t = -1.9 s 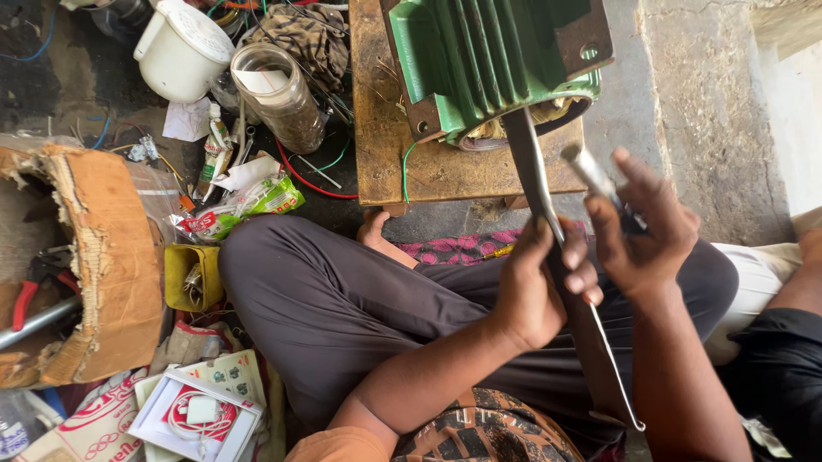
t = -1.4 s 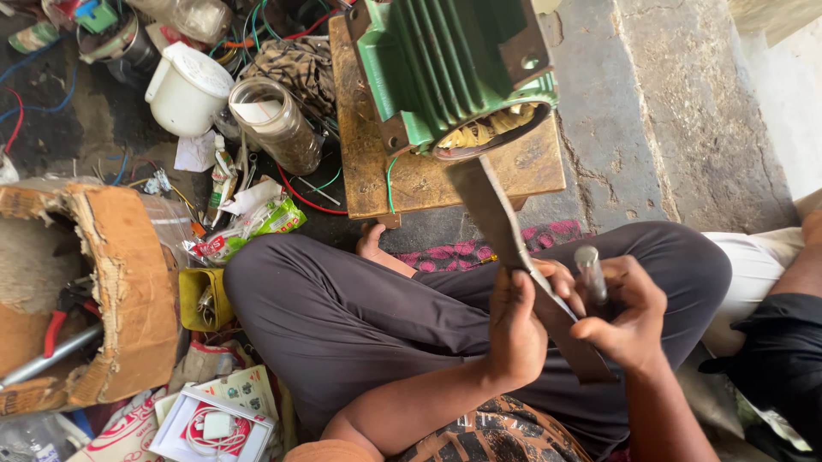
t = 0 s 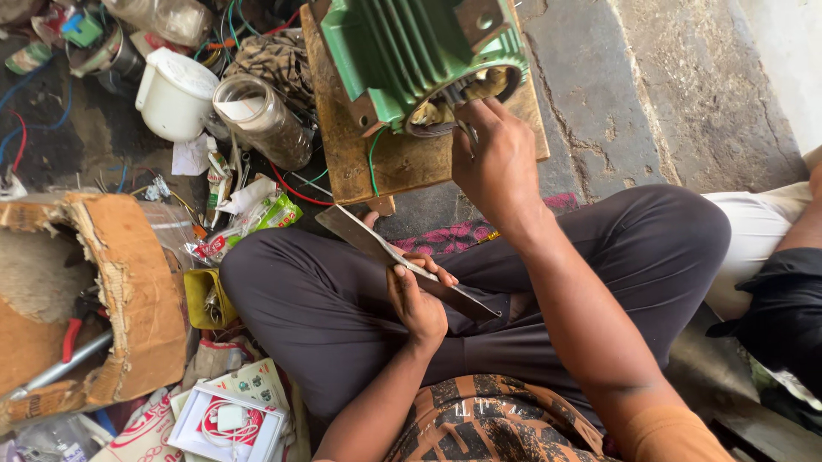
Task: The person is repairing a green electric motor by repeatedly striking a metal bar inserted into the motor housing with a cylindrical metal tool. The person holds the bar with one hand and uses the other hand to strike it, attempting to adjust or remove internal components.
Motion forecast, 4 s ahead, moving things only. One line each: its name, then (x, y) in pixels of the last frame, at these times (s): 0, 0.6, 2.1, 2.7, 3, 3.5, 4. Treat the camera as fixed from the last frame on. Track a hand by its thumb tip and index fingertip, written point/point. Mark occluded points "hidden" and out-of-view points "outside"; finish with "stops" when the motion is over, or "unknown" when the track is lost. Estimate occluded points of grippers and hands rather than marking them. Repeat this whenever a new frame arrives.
long flat bent metal bar: (403, 264) (401, 264) (507, 243) (513, 219) stops
shiny cylindrical metal tool: (465, 124) (473, 129) (561, 275) (595, 184) (568, 115) (513, 131) (516, 129)
left hand: (398, 269)/(419, 265) (394, 268)/(415, 262) (494, 221)/(515, 219) (493, 190)/(514, 185) (490, 186)/(512, 185) (492, 186)/(517, 191) (494, 184)/(519, 191)
right hand: (460, 129)/(458, 111) (462, 125)/(463, 109) (520, 271)/(532, 253) (582, 187)/(576, 164) (563, 130)/(568, 105) (516, 144)/(508, 108) (517, 142)/(510, 107)

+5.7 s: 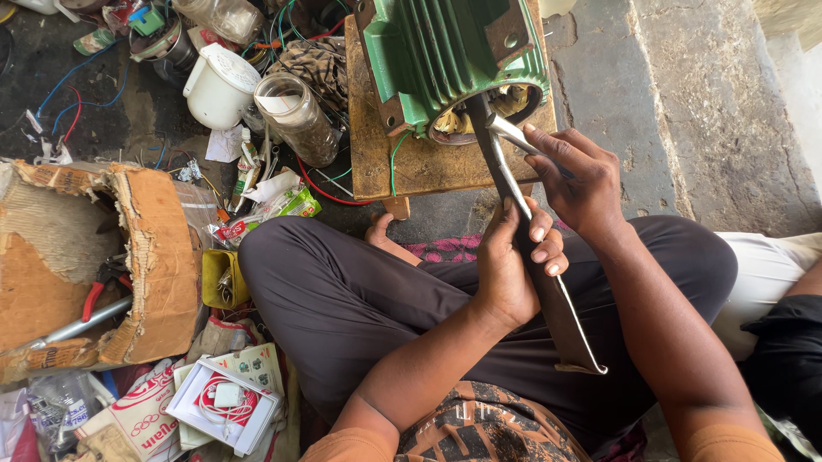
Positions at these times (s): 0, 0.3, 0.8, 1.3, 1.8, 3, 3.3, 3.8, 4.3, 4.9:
shiny cylindrical metal tool: (534, 149) (534, 149) (534, 150) (580, 128) (564, 132) (547, 134) (553, 130) (566, 128) (543, 138) (561, 137)
right hand: (531, 159)/(529, 126) (529, 160)/(528, 127) (530, 159)/(529, 125) (568, 138)/(583, 116) (560, 137)/(566, 112) (547, 142)/(550, 116) (552, 138)/(558, 115) (566, 134)/(572, 108) (549, 144)/(544, 121) (555, 138)/(573, 127)

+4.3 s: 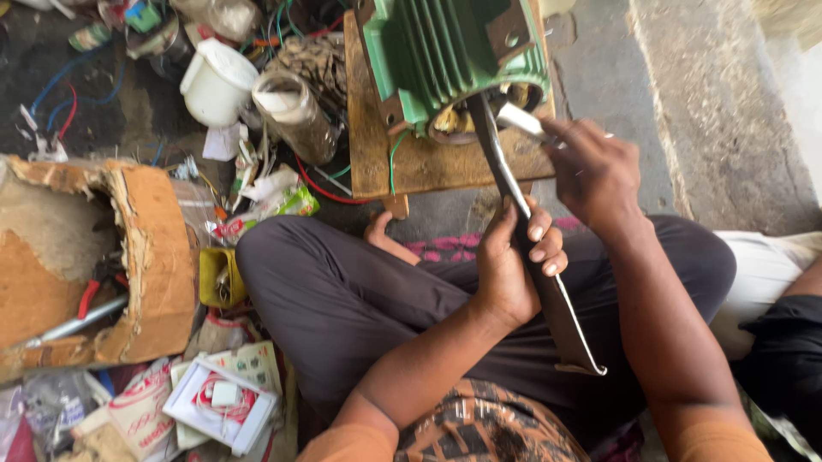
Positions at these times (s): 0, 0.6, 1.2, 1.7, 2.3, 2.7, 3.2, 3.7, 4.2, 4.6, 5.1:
shiny cylindrical metal tool: (546, 133) (564, 133) (543, 128) (545, 121) (563, 129) (578, 128) (571, 126) (605, 123) (585, 125) (534, 129) (541, 123)
left hand: (509, 195)/(529, 203) (507, 195)/(528, 203) (511, 198)/(531, 209) (510, 194)/(531, 205) (506, 191)/(527, 200) (509, 193)/(530, 202) (509, 196)/(528, 206) (508, 190)/(529, 197) (520, 206)/(543, 216) (514, 205)/(538, 215) (512, 208)/(535, 218)
right hand: (551, 140)/(547, 117) (559, 134)/(577, 122) (560, 135)/(554, 118) (563, 131)/(550, 110) (566, 137)/(567, 125) (572, 128)/(578, 107) (568, 131)/(570, 113) (594, 128)/(622, 105) (581, 131)/(597, 103) (549, 146)/(544, 109) (555, 142)/(538, 107)

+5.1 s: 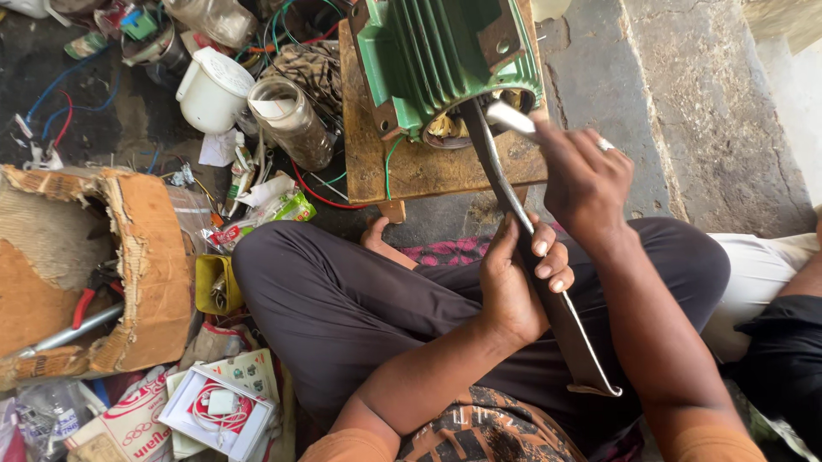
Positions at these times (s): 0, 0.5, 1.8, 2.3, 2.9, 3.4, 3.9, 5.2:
long flat bent metal bar: (528, 241) (526, 233) (523, 226) (518, 224) (524, 225) (521, 226) stops
shiny cylindrical metal tool: (534, 130) (556, 128) (566, 126) (560, 128) (561, 124) (574, 126) (575, 122) (546, 128)
left hand: (508, 213)/(531, 222) (506, 202)/(529, 210) (503, 193)/(525, 202) (500, 192)/(520, 199) (507, 195)/(526, 204) (502, 193)/(522, 201) (503, 191)/(523, 202) (495, 186)/(520, 193)
right hand: (549, 147)/(531, 114) (564, 143)/(567, 108) (568, 138)/(578, 108) (561, 135)/(556, 112) (564, 143)/(569, 109) (575, 142)/(588, 107) (570, 139)/(585, 104) (552, 139)/(556, 107)

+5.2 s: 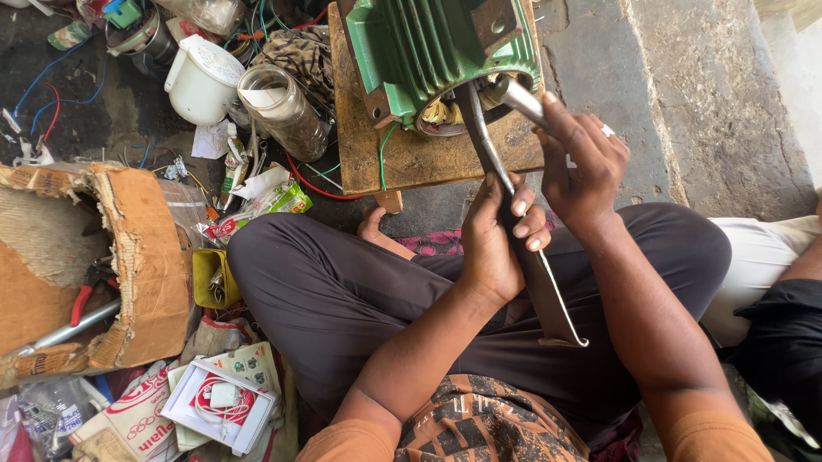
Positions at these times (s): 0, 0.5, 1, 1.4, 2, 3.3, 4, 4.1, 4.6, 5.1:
shiny cylindrical metal tool: (539, 114) (551, 109) (577, 108) (559, 114) (587, 122) (579, 113) (537, 125) (561, 125) (568, 125) (513, 127)
left hand: (489, 176)/(514, 183) (492, 182)/(513, 191) (495, 185)/(517, 194) (489, 186)/(510, 194) (491, 184)/(512, 191) (490, 190)/(508, 195) (491, 194)/(509, 203) (495, 202)/(515, 211) (486, 178)/(506, 185) (493, 202)/(511, 209)
right hand: (546, 126)/(550, 92) (549, 121)/(553, 93) (571, 122)/(581, 90) (561, 130)/(568, 100) (569, 131)/(569, 116) (568, 119)/(582, 98) (541, 137)/(546, 112) (550, 131)/(563, 107) (556, 133)/(561, 106) (527, 150)/(525, 123)

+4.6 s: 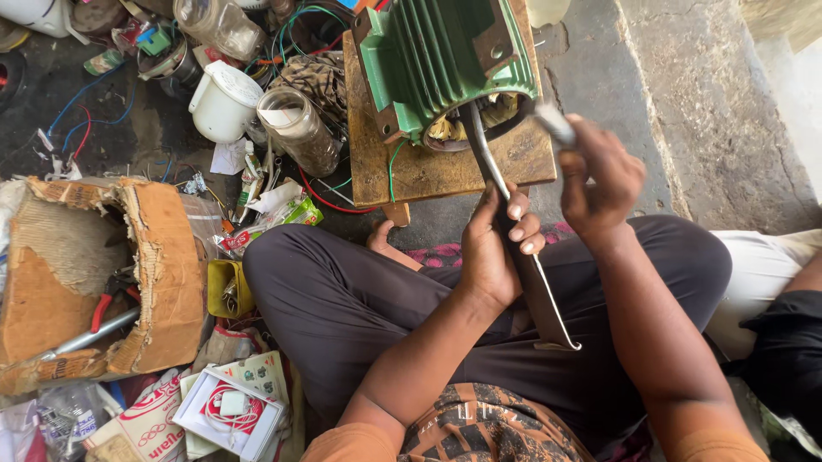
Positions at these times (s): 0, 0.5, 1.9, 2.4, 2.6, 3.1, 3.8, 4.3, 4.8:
shiny cylindrical metal tool: (568, 136) (515, 138) (524, 139) stops
left hand: (490, 186)/(508, 192) (496, 208)/(514, 215) stops
right hand: (556, 144)/(561, 118) (529, 160)/(527, 133) (537, 155)/(527, 127) (529, 151)/(525, 126) stops

